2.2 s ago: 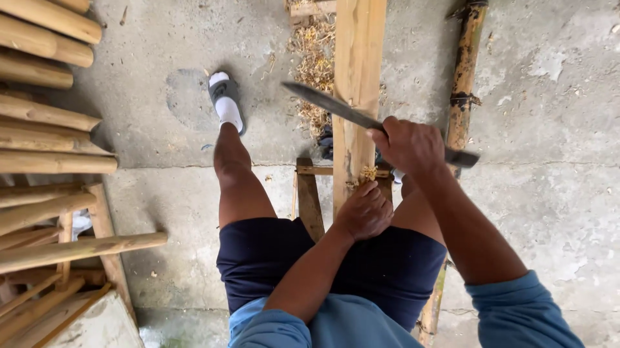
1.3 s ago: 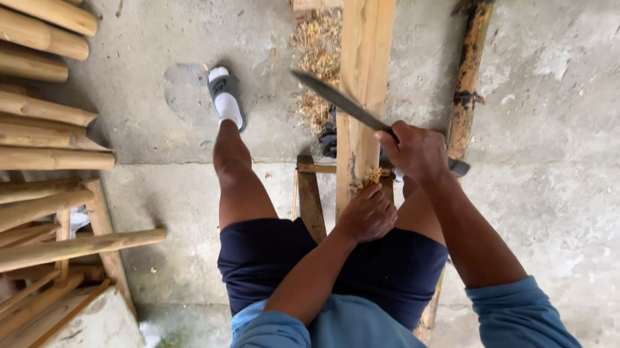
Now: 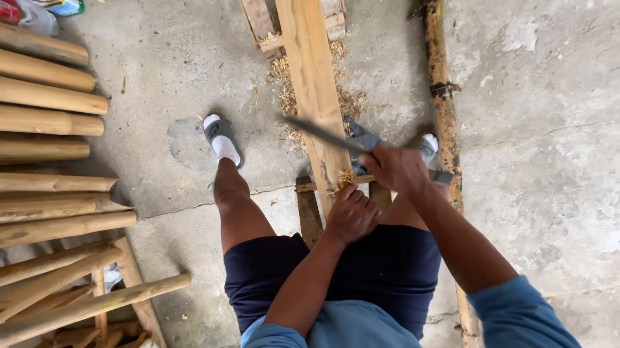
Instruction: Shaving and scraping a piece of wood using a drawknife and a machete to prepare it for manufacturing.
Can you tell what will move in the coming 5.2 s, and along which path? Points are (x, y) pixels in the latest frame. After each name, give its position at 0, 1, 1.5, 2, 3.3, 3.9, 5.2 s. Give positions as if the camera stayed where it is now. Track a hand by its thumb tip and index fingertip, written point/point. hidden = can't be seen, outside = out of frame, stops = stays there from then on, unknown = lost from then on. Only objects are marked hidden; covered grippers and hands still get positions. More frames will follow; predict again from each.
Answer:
machete: (362, 152) (357, 169) (330, 102) (340, 124) (332, 121) (329, 111) (334, 146)
left hand: (380, 212)/(371, 212) (347, 196)/(338, 171) (290, 110)/(272, 116) (298, 120)/(278, 122) (297, 114)/(279, 108) (307, 99)/(286, 91) (297, 143)/(278, 141)
right hand: (361, 158)/(380, 167) (361, 178)/(372, 177) (330, 110)/(354, 113) (339, 120)/(359, 131) (333, 127)/(350, 138) (332, 118)/(343, 133) (333, 142)/(354, 152)

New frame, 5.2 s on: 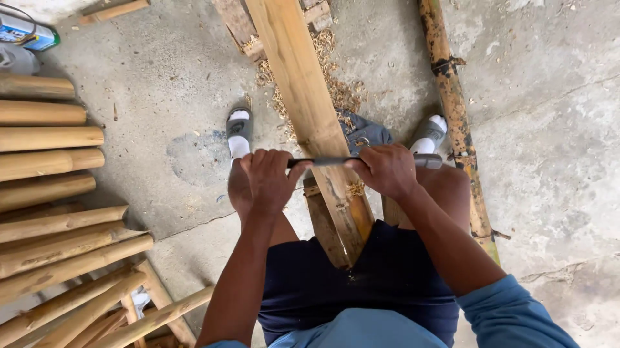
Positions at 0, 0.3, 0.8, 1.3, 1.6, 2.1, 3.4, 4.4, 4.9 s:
machete: (347, 161) (343, 122) (340, 136) (356, 152) (356, 158) (357, 146) (368, 185) (346, 151) (386, 204)
left hand: (307, 163)/(288, 162) (309, 123)/(287, 123) (314, 134)/(289, 134) (312, 162)/(295, 161) (316, 170)/(298, 171) (315, 164)/(298, 164) (324, 197)/(311, 200) (307, 166)/(294, 168) (341, 212)/(323, 208)
right hand: (345, 158)/(369, 164) (342, 128)/(365, 135) (346, 136)/(363, 145) (352, 158)/(374, 164) (353, 162)/(373, 162) (350, 151)/(373, 152) (356, 186)/(371, 186) (340, 155)/(365, 158) (384, 208)/(403, 205)

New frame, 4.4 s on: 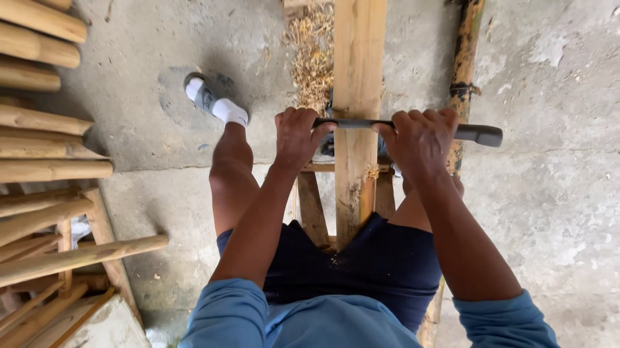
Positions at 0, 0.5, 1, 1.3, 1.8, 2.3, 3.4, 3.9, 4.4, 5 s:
machete: (383, 125) (399, 189) (415, 106) (382, 5) outside (333, 4) outside (356, 49) (354, 100) (334, 82)
long pale shaved bamboo pole: (358, 87) (358, 87) (358, 87) (368, 34) outside outside outside (327, 12) stops
left hand: (336, 127)/(315, 126) (353, 185)/(333, 177) (366, 163)/(327, 128) (368, 142)/(342, 121) (356, 147)/(321, 131) (354, 143)/(312, 131) (362, 141)/(318, 119) (352, 147)/(307, 128) (355, 168)/(310, 143) (354, 169)/(310, 147)
right hand: (376, 126)/(399, 137) (397, 193)/(414, 194) (425, 146)/(431, 159) (373, 58)/(395, 54) (341, 61)/(362, 57) (331, 58)/(341, 62) (351, 33)/(362, 49) (361, 93)/(378, 101) (371, 126)/(394, 130) (355, 128)/(376, 120)

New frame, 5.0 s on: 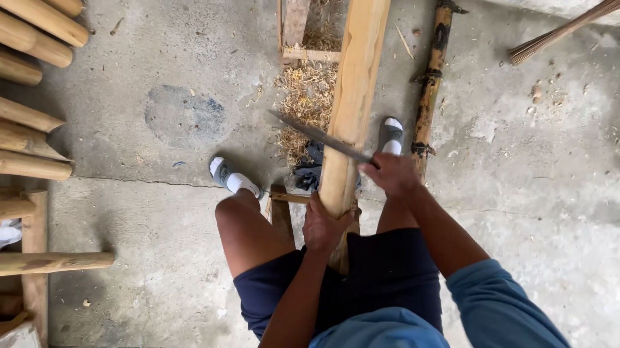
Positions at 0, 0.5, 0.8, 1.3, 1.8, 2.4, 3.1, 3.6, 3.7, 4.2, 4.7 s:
machete: (341, 147) (337, 147) (356, 124) (334, 180) (342, 153) (340, 182) (371, 205) (358, 216) (355, 216) (358, 148) (362, 227)
long pale shaved bamboo pole: (353, 97) (357, 96) (361, 102) (359, 102) (360, 110) (362, 110) (370, 108) stops
left hand: (352, 220)/(313, 196) (355, 219)/(316, 194) (358, 220)/(319, 195) (359, 219)/(315, 194) (360, 220)/(317, 195) (359, 222)/(320, 196) (333, 199)/(310, 177) (312, 218)/(304, 205) (313, 210)/(305, 203) (313, 134)/(303, 140) (312, 212)/(307, 215)
right hand: (355, 186)/(370, 182) (361, 160)/(374, 170) (371, 149)/(387, 160) (353, 186)/(365, 182) (358, 179)/(377, 187) (360, 191)/(376, 198) (388, 225)/(398, 221) (394, 217)/(399, 218) (386, 214)/(399, 218) (396, 156)/(398, 151) (387, 222)/(400, 233)

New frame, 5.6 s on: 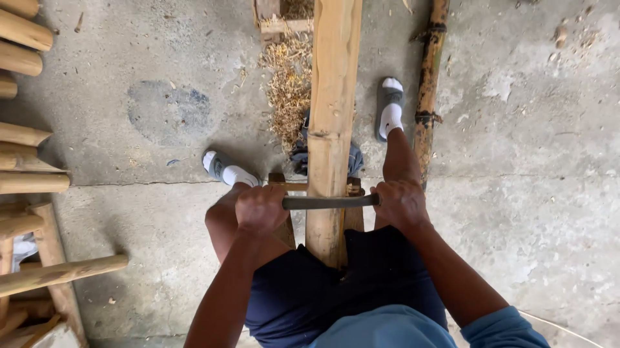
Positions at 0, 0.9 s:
machete: (337, 202) (336, 131)
left hand: (280, 191)/(276, 200) (280, 153)/(276, 159)
right hand: (372, 189)/(380, 194) (377, 129)/(384, 128)

